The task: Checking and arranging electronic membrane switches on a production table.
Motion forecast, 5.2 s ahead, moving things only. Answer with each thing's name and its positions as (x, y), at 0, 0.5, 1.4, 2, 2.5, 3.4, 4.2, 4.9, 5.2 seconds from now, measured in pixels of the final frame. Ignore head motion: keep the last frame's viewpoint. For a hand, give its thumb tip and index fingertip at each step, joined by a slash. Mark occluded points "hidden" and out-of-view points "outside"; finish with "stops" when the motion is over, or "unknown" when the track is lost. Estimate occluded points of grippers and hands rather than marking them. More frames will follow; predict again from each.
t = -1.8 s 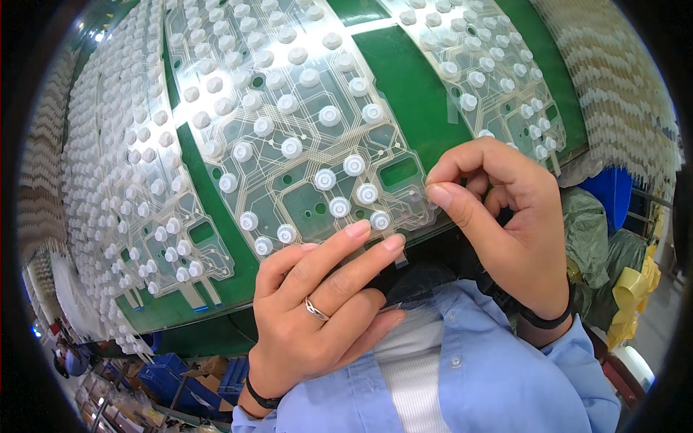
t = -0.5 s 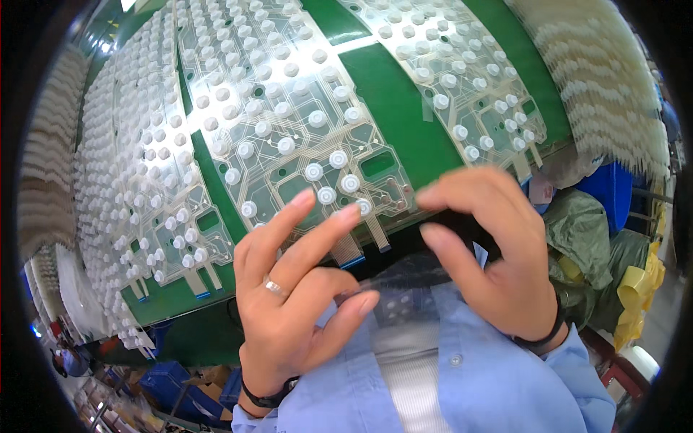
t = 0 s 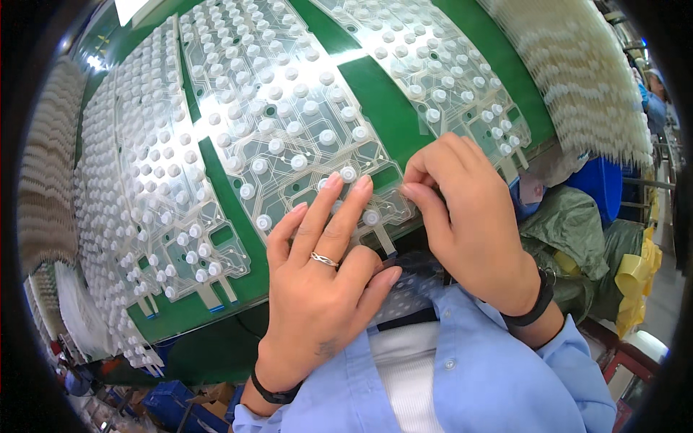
transparent film strip of stickers: (412, 284) (416, 287) (409, 284) (410, 283) (415, 291) (415, 296) (403, 295) (397, 296) (396, 296)
left hand: (379, 274)/(360, 273) (384, 304)/(358, 303) (392, 303)/(360, 305) (392, 304)/(360, 304) (390, 300)/(359, 303) (375, 299)/(350, 302) (361, 291)/(337, 300) (375, 304)/(343, 312) (378, 306)/(343, 312)
right hand: (418, 194)/(423, 189) (445, 211)/(444, 196) (415, 193)/(408, 185) (415, 193)/(408, 186) (414, 198)/(409, 186) (427, 212)/(428, 176) (444, 209)/(441, 200) (414, 176)/(412, 173) (416, 177)/(413, 172)

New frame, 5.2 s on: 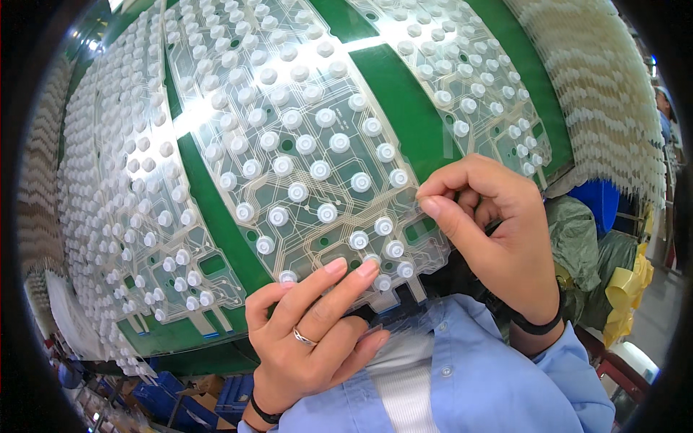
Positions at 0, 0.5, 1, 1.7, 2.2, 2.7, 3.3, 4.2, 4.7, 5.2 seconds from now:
clear membrane switch sheet with white domes: (277, 114) (278, 116) (306, 107) (458, 41) stops
clear membrane switch sheet with white domes: (148, 173) (148, 173) (148, 173) (175, 130) (205, 163) stops
transparent film strip of stickers: (401, 323) (402, 325) (416, 348) (380, 321) (398, 351) (386, 324) (381, 318) (383, 315) (382, 315) (352, 363)
left hand: (381, 331)/(344, 338) (382, 333)/(345, 339) (397, 361)/(372, 359) (329, 312)/(306, 314) (401, 351)/(354, 341) (359, 337)/(328, 340) (362, 335)/(329, 337) (365, 336)/(329, 342) (363, 337)/(327, 343) (356, 355)/(319, 339)
right hand: (433, 204)/(430, 198) (427, 207)/(430, 187) (463, 282)/(448, 254) (567, 183)/(600, 137) (401, 349)/(399, 348) (398, 251)/(396, 240) (371, 232)/(369, 222) (386, 243)/(368, 227) (379, 239)/(365, 225) (385, 352)/(365, 322)

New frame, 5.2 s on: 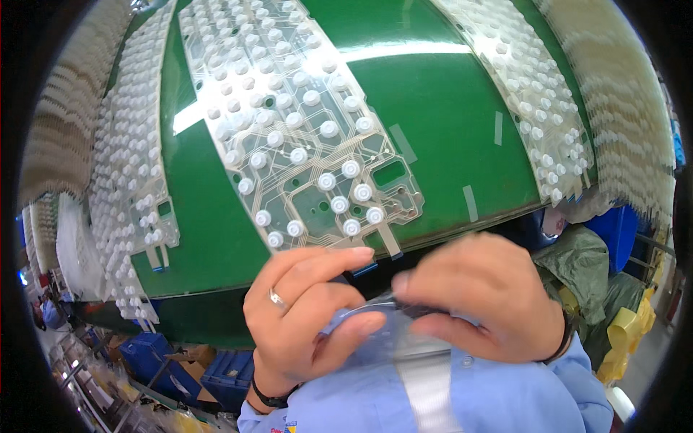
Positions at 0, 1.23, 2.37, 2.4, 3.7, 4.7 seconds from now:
clear membrane switch sheet with white domes: (279, 106) (289, 100) (290, 99) (290, 99) (422, 31) (534, 55)
transparent film strip of stickers: (390, 319) (415, 296) (411, 300) (410, 300) (176, 267) (415, 308)
left hand: (392, 315)/(359, 292) (374, 309)/(348, 306) (379, 316)/(350, 310) (379, 316)/(350, 310) (126, 273)/(143, 273) (348, 292)/(339, 284)
right hand: (423, 312)/(414, 272) (437, 182)/(436, 175) (424, 175)/(425, 172) (424, 176)/(425, 172) (580, 190)/(578, 137) (535, 240)/(551, 155)

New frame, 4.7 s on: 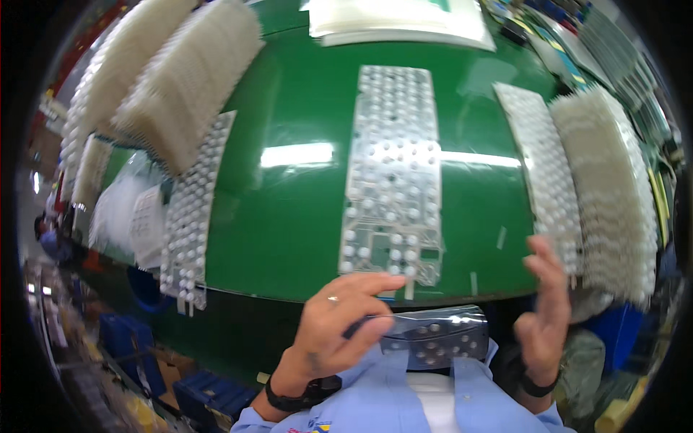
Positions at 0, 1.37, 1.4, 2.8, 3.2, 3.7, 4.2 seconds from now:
clear membrane switch sheet with white domes: (394, 173) (394, 173) (394, 173) (409, 189) (410, 193) (407, 194) (415, 195)
transparent film strip of stickers: (433, 336) (423, 350) (423, 350) (431, 334) (431, 336) (433, 335) (436, 334)
left hand: (395, 317)/(389, 313) (404, 351)/(393, 340) (404, 351)/(393, 340) (416, 345)/(391, 336) (414, 348)/(391, 337) unknown
right hand: (516, 308)/(533, 256) (447, 347)/(446, 337) (447, 347)/(447, 335) (477, 264)/(477, 260) (478, 265)/(477, 260) (477, 265)/(477, 260) (481, 277)/(495, 242)

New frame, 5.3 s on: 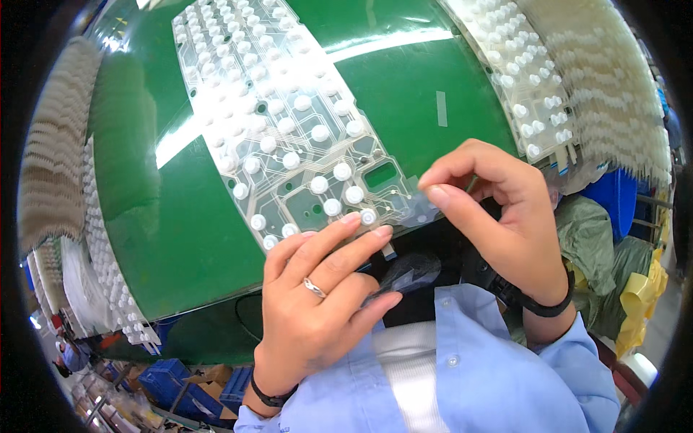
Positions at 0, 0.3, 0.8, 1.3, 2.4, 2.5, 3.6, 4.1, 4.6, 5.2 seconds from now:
clear membrane switch sheet with white domes: (276, 106) (276, 106) (276, 106) (276, 106) (498, 11) (497, 28) (481, 67) hidden hidden hidden
thin stack of membrane switch sheets: (518, 66) (518, 66) (518, 66) (518, 66) (518, 66) (518, 66) (486, 72) (448, 111) (439, 45) (407, 73)
transparent film strip of stickers: (409, 274) (405, 276) (404, 277) (404, 277) (382, 309) (391, 295) hidden hidden hidden hidden
left hand: (387, 300)/(360, 299) (384, 304)/(354, 300) (383, 305)/(354, 303) (386, 304)/(355, 301) (349, 326)/(332, 314) (356, 313)/(340, 299) (130, 265)/(105, 257) (276, 22)/outside (225, 35)/outside (204, 63)/(207, 50)
right hand: (438, 196)/(432, 187) (418, 193)/(412, 187) (418, 192)/(410, 185) (420, 203)/(407, 163) (571, 122)/(566, 89) (555, 129)/(560, 102) (541, 176)/(541, 158) (529, 221)/(534, 186) (547, 178)/(568, 121) (550, 160)/(556, 134)

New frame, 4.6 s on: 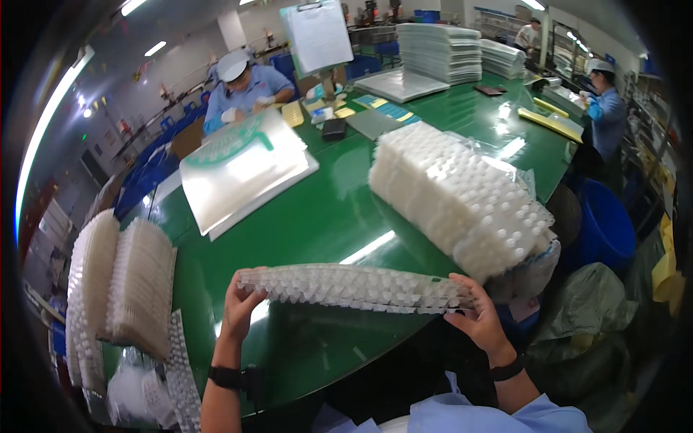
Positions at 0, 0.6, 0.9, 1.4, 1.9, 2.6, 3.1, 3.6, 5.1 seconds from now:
thin stack of membrane switch sheets: (355, 288) (349, 304) (349, 326) (344, 319) (480, 156) (457, 178) stops
clear membrane switch sheet with white domes: (85, 285) (85, 285) (85, 285) (85, 285) (85, 285) (85, 285) (85, 285) (85, 285) (120, 269)
left hand: (266, 293)/(258, 270) (257, 303)/(255, 293) (252, 305)/(253, 303) (220, 328)/(210, 285) (368, 105)/(358, 90) (367, 122)/(378, 129) unknown
right hand: (442, 321)/(448, 279) (441, 310)/(442, 292) (431, 327)/(429, 318) (452, 342)/(459, 294) (559, 243)/(580, 207) (559, 255)/(575, 230) (393, 321)/(390, 318) (338, 359)/(333, 357) (339, 363)/(333, 362)

